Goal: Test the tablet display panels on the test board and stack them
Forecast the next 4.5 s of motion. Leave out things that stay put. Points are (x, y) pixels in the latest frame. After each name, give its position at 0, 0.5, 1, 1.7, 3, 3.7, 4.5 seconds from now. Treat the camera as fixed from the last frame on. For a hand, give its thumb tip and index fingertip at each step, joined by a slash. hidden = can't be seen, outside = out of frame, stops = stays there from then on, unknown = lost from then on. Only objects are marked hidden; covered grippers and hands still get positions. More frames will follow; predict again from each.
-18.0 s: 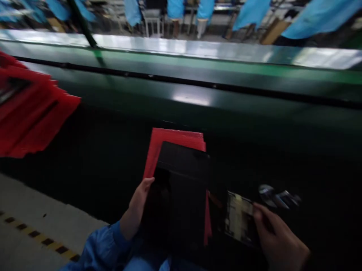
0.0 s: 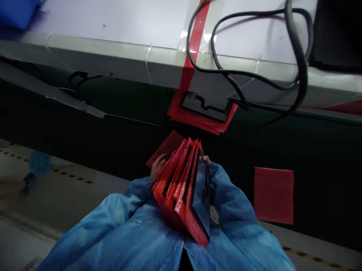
thick stack of panels in red sleeves: hidden (181, 168) (178, 165) (175, 164) hidden hidden (236, 118)

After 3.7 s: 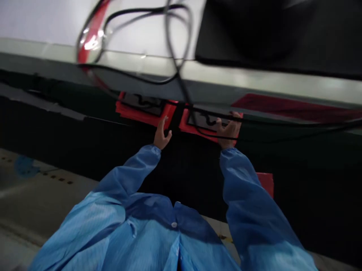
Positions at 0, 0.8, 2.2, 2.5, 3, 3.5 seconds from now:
small stack of panels in red sleeves: (144, 105) (144, 105) (122, 98) (123, 106) (125, 124) (198, 115)
left hand: (170, 128)/(167, 118) (136, 141)/(131, 135) (112, 95)/(112, 97) (117, 111)/(113, 112) (120, 124)/(120, 126) (182, 106)/(176, 100)

